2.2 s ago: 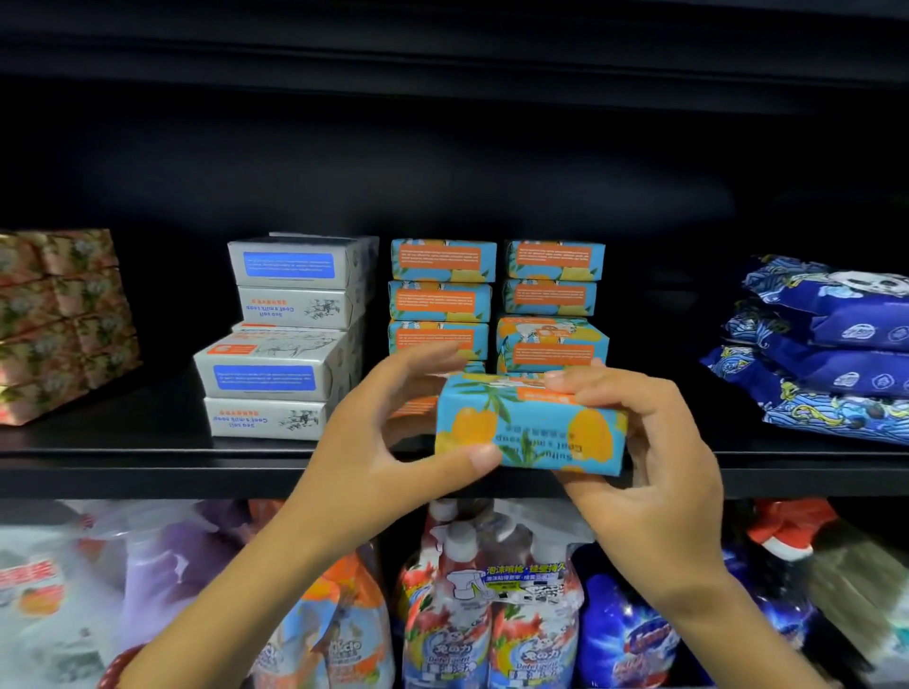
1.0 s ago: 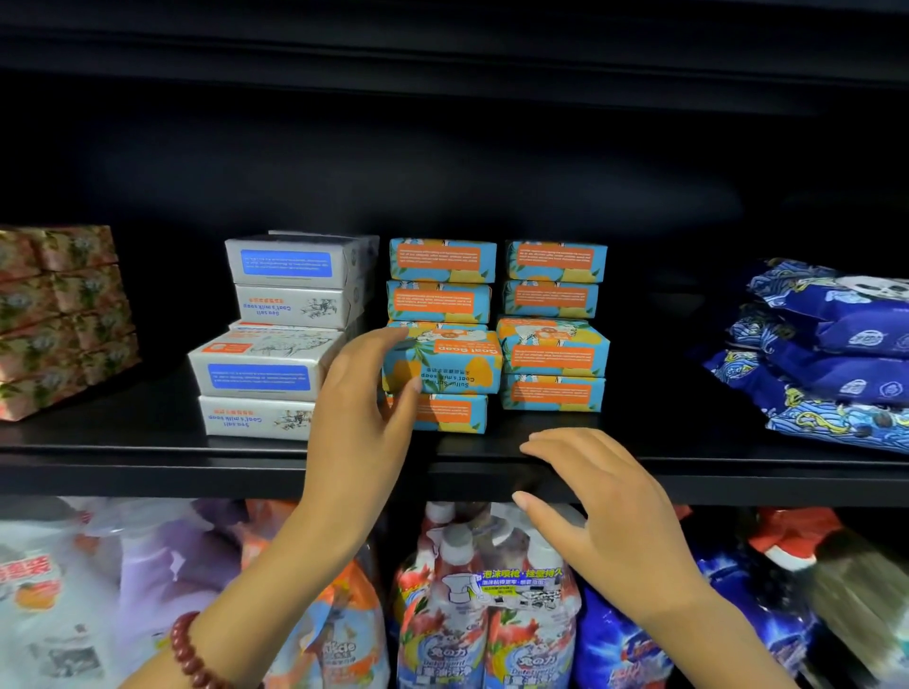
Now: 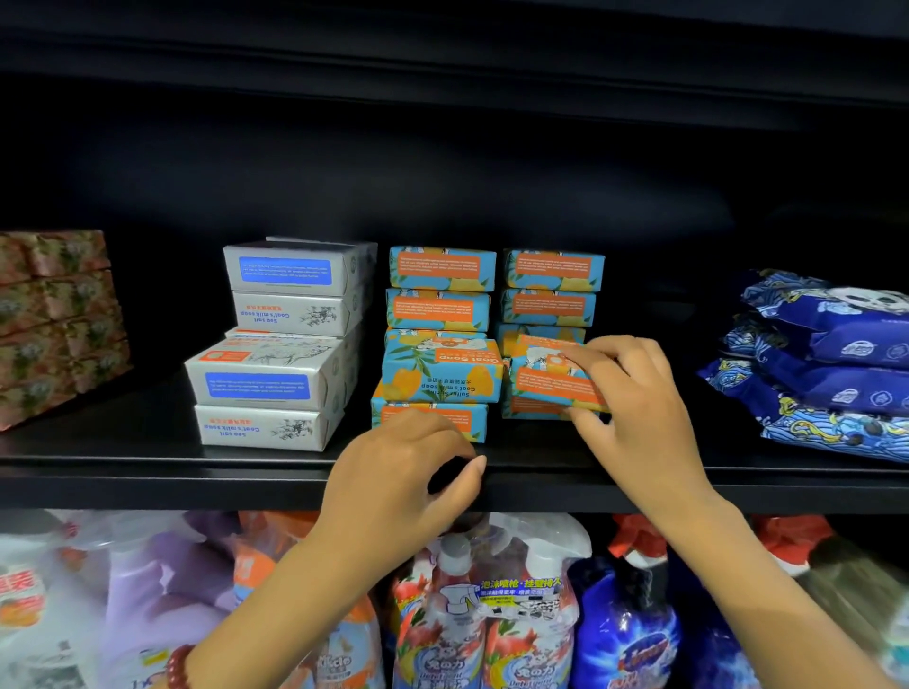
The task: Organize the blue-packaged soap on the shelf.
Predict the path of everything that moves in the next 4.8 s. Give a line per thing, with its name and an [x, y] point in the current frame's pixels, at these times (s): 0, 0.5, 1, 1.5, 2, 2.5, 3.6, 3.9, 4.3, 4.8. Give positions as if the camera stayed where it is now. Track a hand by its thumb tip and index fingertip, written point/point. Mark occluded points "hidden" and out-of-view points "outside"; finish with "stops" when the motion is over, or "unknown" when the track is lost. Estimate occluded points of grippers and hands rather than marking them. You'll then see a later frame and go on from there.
blue and orange soap box: [561, 374] [526, 399] [510, 410] [510, 412] [507, 415] [529, 417] [449, 324] stops
blue and orange soap box: [533, 406] [533, 406] [533, 406] [533, 406] [533, 406] [533, 406] [533, 406] [533, 406] [549, 402] [562, 423]
left hand: [485, 458]/[470, 465] [464, 360]/[472, 413] [485, 422]/[471, 388] [494, 429]/[487, 350] [520, 457]/[489, 356] [515, 488]/[488, 370] [430, 341]/[423, 300] [462, 405]/[457, 392] [491, 455]/[474, 466] [496, 450]/[483, 447]
right hand: [572, 408]/[578, 352] [552, 412]/[550, 387] [523, 418]/[554, 334] [532, 429]/[542, 393] [512, 478]/[546, 353] [555, 436]/[585, 390] [511, 502]/[519, 469] [533, 415]/[543, 383] [531, 431]/[542, 383] [532, 461]/[559, 372]

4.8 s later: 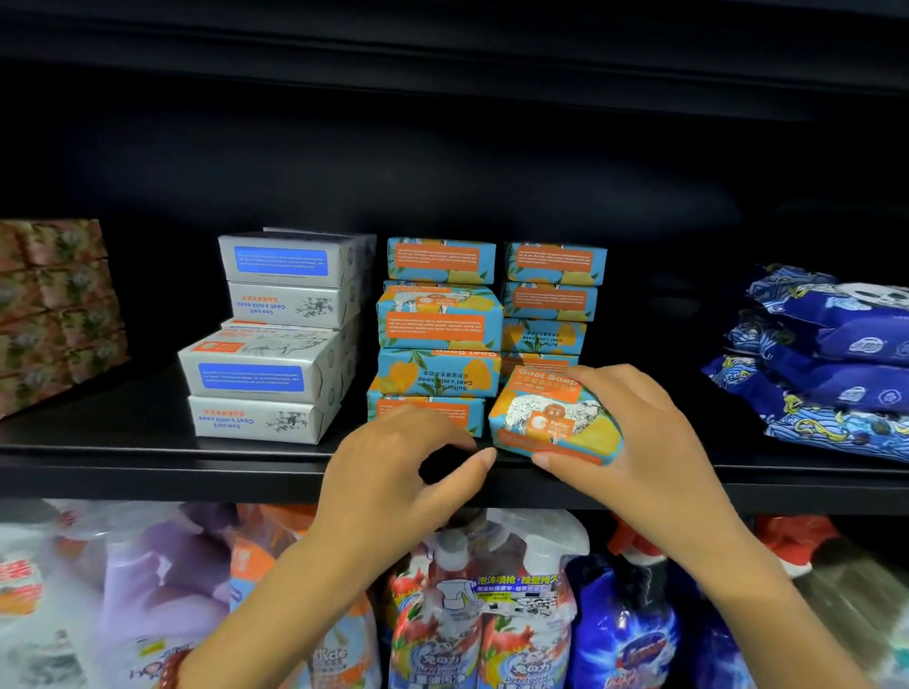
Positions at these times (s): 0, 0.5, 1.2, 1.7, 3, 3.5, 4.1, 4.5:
blue and orange soap box: [555, 416] [524, 420] [531, 414] [518, 419] [463, 264] [452, 274] stops
left hand: [492, 445]/[479, 441] [512, 428]/[500, 391] [522, 482]/[501, 377] [517, 463]/[497, 356] [465, 261]/[405, 205] [425, 278]/[406, 235] [521, 459]/[506, 464] [522, 459]/[507, 462]
right hand: [529, 457]/[558, 366] [503, 490]/[551, 334] [555, 444]/[560, 380] [538, 487]/[565, 339] [514, 493]/[528, 454] [517, 493]/[529, 459] [547, 302]/[576, 276] [579, 302]/[588, 279]

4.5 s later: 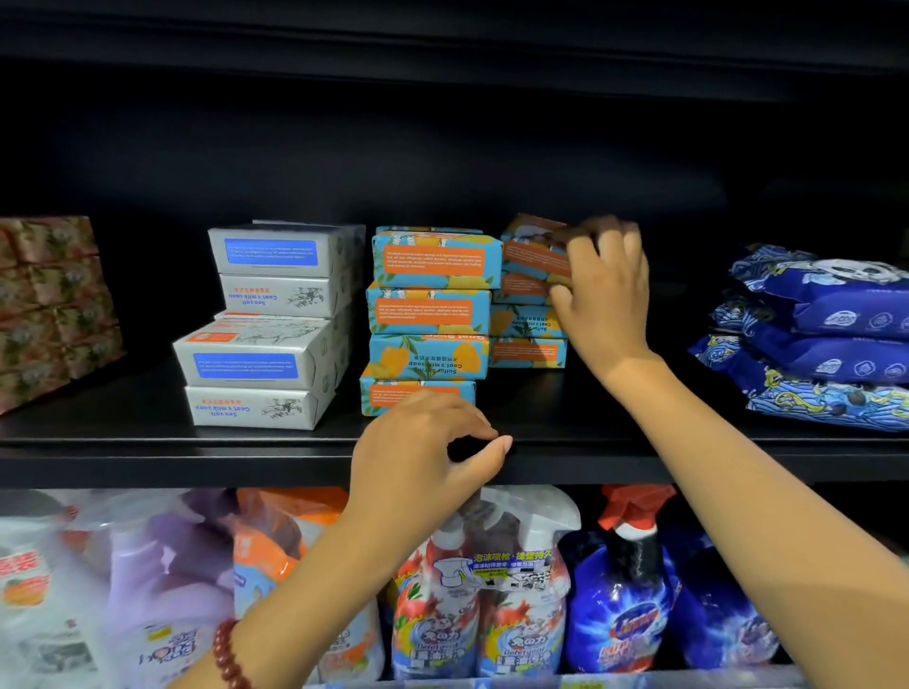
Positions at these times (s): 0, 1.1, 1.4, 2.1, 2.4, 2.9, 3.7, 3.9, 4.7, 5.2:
blue and orange soap box: [545, 251] [517, 360] [521, 363] [513, 398] [490, 403] [418, 425] [417, 410] [418, 401] stops
blue and orange soap box: [525, 288] [525, 288] [525, 288] [525, 288] [525, 288] [525, 288] [525, 288] [525, 288] [525, 288] [545, 287]
left hand: [511, 437]/[498, 441] [487, 395]/[477, 336] [496, 422]/[475, 328] [512, 481]/[491, 343] [488, 451]/[468, 363] [420, 461]/[407, 395] [437, 432]/[415, 395] [430, 428]/[411, 386] [572, 456]/[557, 420] [580, 466]/[560, 444]
right hand: [566, 285]/[574, 262] [531, 389]/[555, 296] [559, 376]/[564, 339] [527, 425]/[538, 358] [519, 424]/[532, 381] [491, 495]/[515, 434] [493, 493]/[517, 439] [493, 492]/[516, 439] [547, 317]/[564, 273] [553, 309]/[559, 281]

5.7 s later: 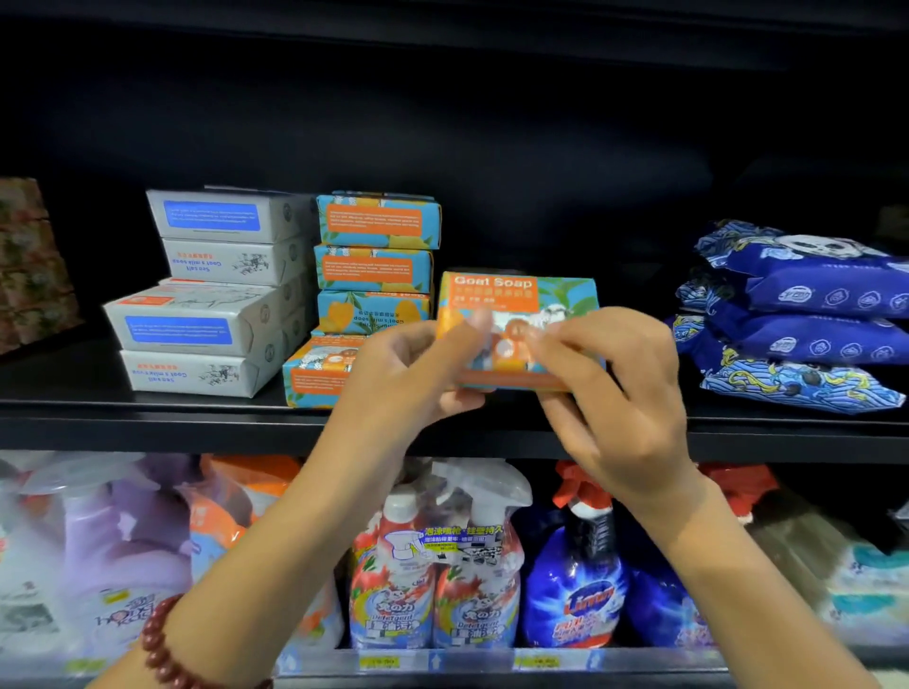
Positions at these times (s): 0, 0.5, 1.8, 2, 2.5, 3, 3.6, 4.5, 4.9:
blue and orange soap box: [518, 330] [511, 358] [497, 362] [456, 372] [364, 331] [354, 340] stops
blue and orange soap box: [486, 292] [486, 292] [486, 292] [486, 292] [486, 292] [486, 292] [486, 294] [507, 358] [529, 374]
left hand: [497, 320]/[509, 344] [494, 390]/[479, 333] [470, 382]/[450, 306] [449, 405]/[411, 314] [364, 335]/[343, 303] [411, 352]/[404, 332] [509, 437]/[496, 414] [480, 371]/[477, 339] [496, 428]/[470, 319]
right hand: [549, 345]/[541, 320] [531, 379]/[552, 292] [523, 393]/[541, 334] [489, 406]/[505, 342] [469, 458]/[484, 408] [490, 378]/[495, 346] [512, 316]/[505, 268] [526, 382]/[571, 282] [546, 394]/[564, 339]

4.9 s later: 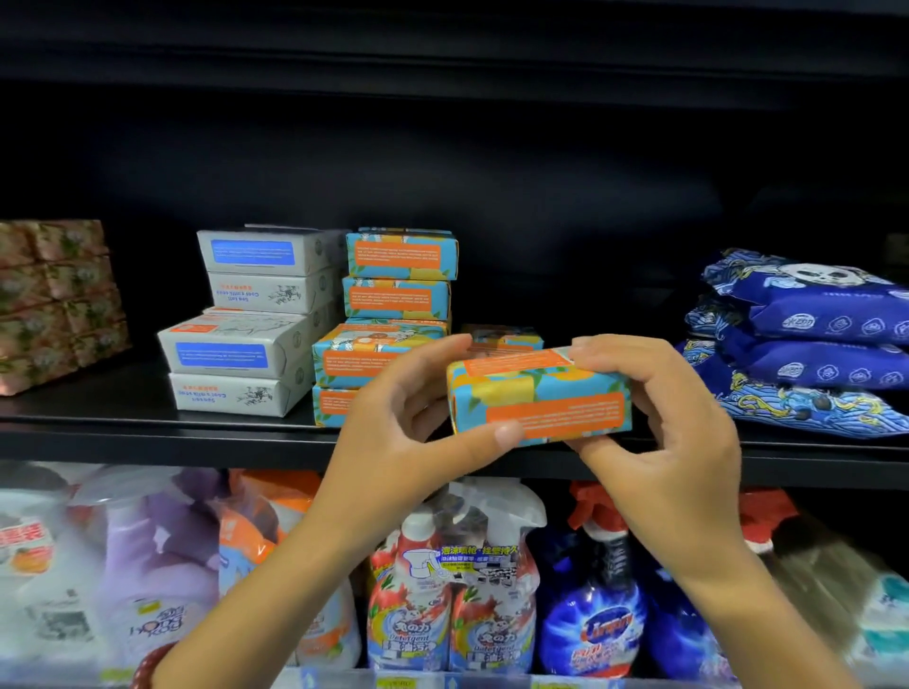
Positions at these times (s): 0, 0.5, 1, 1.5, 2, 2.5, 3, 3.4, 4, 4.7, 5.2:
blue and orange soap box: [538, 396] [512, 410] [487, 388] [393, 314] [384, 312] stops
blue and orange soap box: [501, 340] [501, 340] [501, 340] [501, 340] [501, 340] [500, 347] [517, 373] [536, 374] [539, 383] [535, 397] [567, 396]
left hand: [507, 446]/[484, 346] [491, 444]/[482, 356] [477, 449]/[440, 333] [402, 339]/[349, 260] [362, 328]/[328, 276] [528, 445]/[512, 430] [532, 447]/[518, 433] [542, 449]/[520, 427] [530, 406]/[516, 379] [536, 450]/[495, 358] [567, 466]/[508, 337]
right hand: [554, 415]/[570, 364] [519, 452]/[542, 330] [518, 415]/[514, 372] [485, 456]/[492, 417] [492, 476]/[492, 434] [505, 374]/[504, 328] [523, 387]/[526, 354] [531, 406]/[552, 333] [525, 448]/[576, 324] [544, 468]/[561, 343] [571, 432]/[595, 365]

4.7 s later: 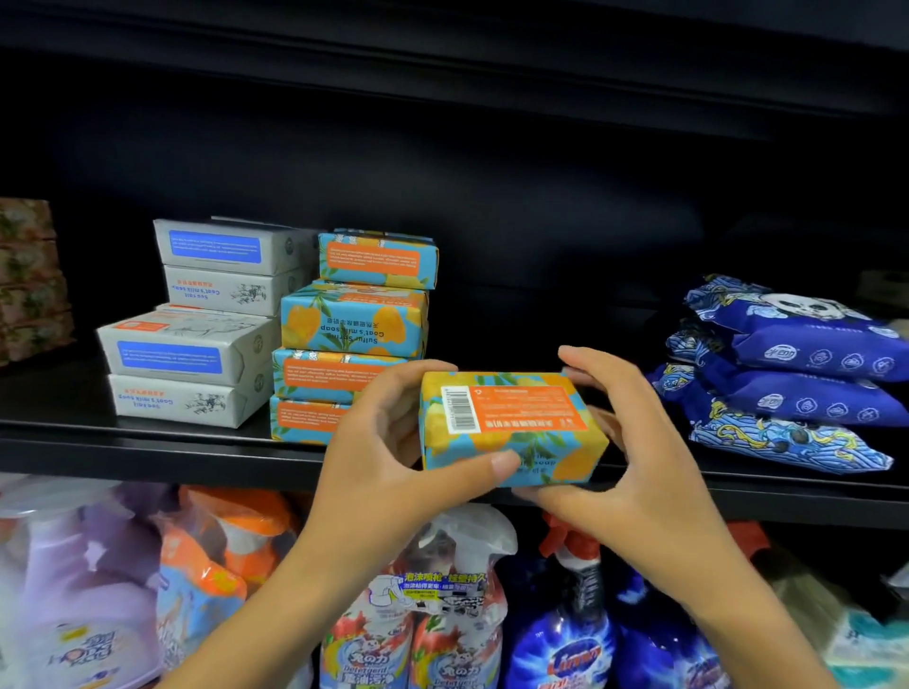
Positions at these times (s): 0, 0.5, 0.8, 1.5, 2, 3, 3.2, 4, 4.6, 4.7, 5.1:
blue and orange soap box: [337, 376] [337, 376] [337, 376] [337, 376] [337, 376] [337, 376] [337, 376] [345, 366] [360, 369] [354, 371] [326, 333]
blue and orange soap box: [354, 320] [354, 320] [354, 320] [354, 320] [354, 320] [354, 320] [357, 319] [463, 318] [532, 360] [524, 350] [486, 348]
blue and orange soap box: [511, 425] [540, 426] [535, 442] [524, 410] [505, 406] [458, 378] stops
left hand: [509, 481]/[470, 376] [543, 500]/[485, 355] [534, 508]/[491, 389] [476, 515]/[475, 472] [457, 509]/[472, 469] [395, 479]/[389, 458] [357, 475]/[346, 455] [382, 392]/[359, 316] [392, 412]/[385, 328] [395, 412]/[385, 330] [360, 364]/[343, 279]
right hand: [517, 500]/[542, 363] [548, 462]/[577, 390] [544, 478]/[561, 396] [517, 436]/[530, 367] [520, 421]/[523, 386] [409, 327]/[426, 284] [336, 358]/[365, 280] [438, 343]/[482, 284] [506, 382]/[538, 326] [499, 370]/[531, 318] [468, 362]/[491, 313]

